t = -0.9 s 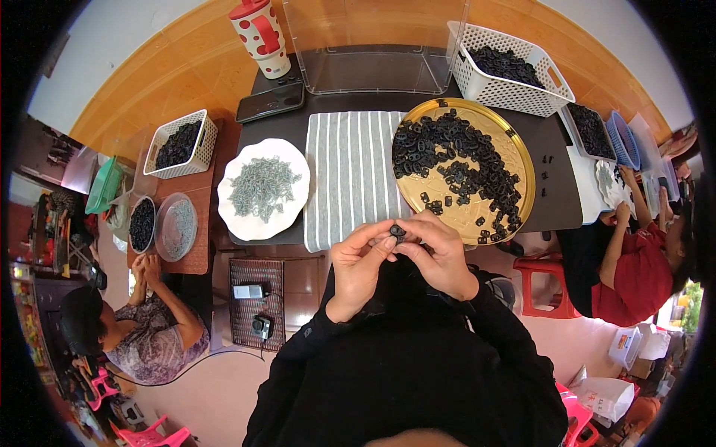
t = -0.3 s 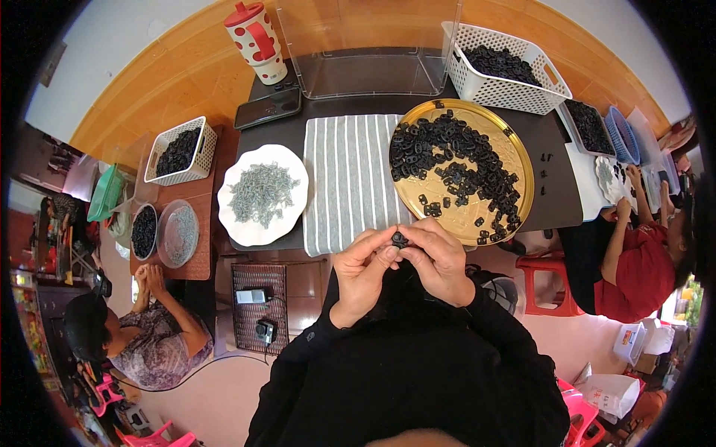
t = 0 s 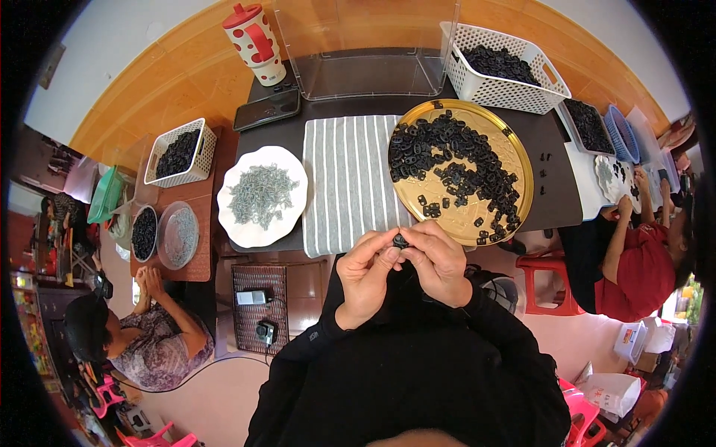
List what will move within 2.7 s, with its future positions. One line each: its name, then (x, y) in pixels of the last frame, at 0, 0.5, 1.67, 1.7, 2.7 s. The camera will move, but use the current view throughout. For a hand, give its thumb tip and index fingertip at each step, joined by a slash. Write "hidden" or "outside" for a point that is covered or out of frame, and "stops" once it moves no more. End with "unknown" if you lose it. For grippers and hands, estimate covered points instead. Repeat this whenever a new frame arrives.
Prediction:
right hand: (404, 250)/(402, 230) (402, 248)/(402, 226) (413, 240)/(406, 230) stops

